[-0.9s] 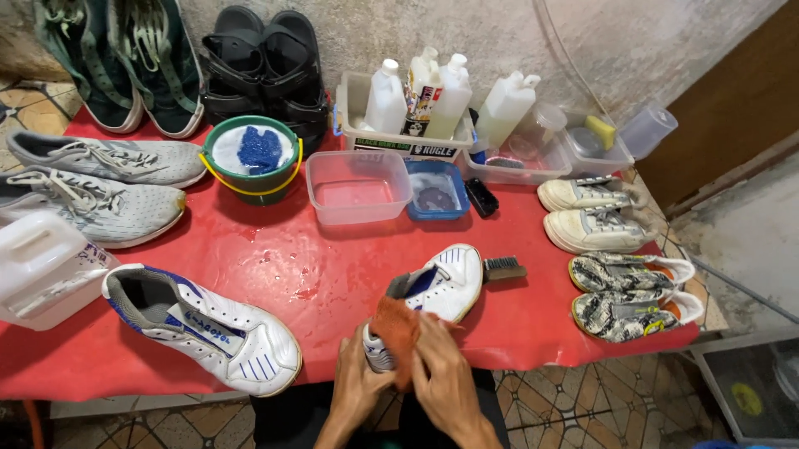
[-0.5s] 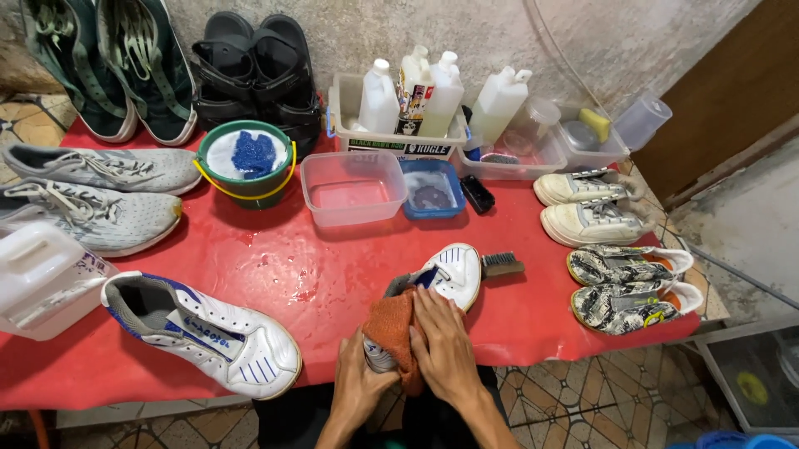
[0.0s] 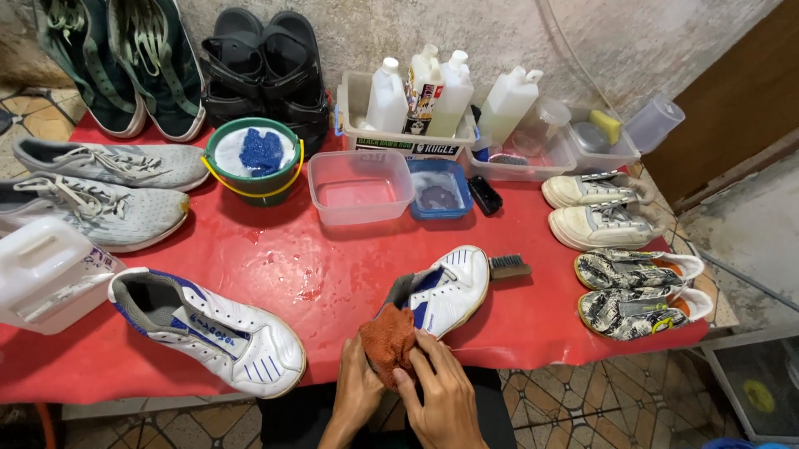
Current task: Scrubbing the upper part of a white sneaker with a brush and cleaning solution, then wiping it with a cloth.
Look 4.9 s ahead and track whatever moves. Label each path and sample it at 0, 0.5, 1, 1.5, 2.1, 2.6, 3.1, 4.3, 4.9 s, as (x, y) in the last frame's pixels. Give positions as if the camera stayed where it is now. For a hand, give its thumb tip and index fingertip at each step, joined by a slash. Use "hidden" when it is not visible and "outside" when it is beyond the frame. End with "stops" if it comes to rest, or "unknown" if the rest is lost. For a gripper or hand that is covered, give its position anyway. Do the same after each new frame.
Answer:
white and blue sneaker: (434, 299) (432, 299) (428, 301) (430, 298) (443, 304) (419, 295) (428, 311) (382, 326) (383, 318)
orange cloth: (388, 342) (386, 341) (415, 322) (406, 323) (423, 337) (495, 322) (559, 310) stops
left hand: (400, 362)/(387, 333) (400, 361)/(385, 335) (408, 365)/(385, 326) (403, 371)/(381, 323) (417, 377)/(396, 332) (396, 355)/(351, 305) (407, 367)/(381, 333) (424, 312)/(396, 299) (421, 301)/(396, 286)
right hand: (398, 370)/(409, 347) (394, 359)/(410, 332) (433, 353)/(434, 316) (393, 359)/(400, 327) (391, 385)/(413, 328) (531, 321)/(534, 291) (478, 327)/(503, 293) (465, 310)/(456, 289) (434, 329)/(454, 295)

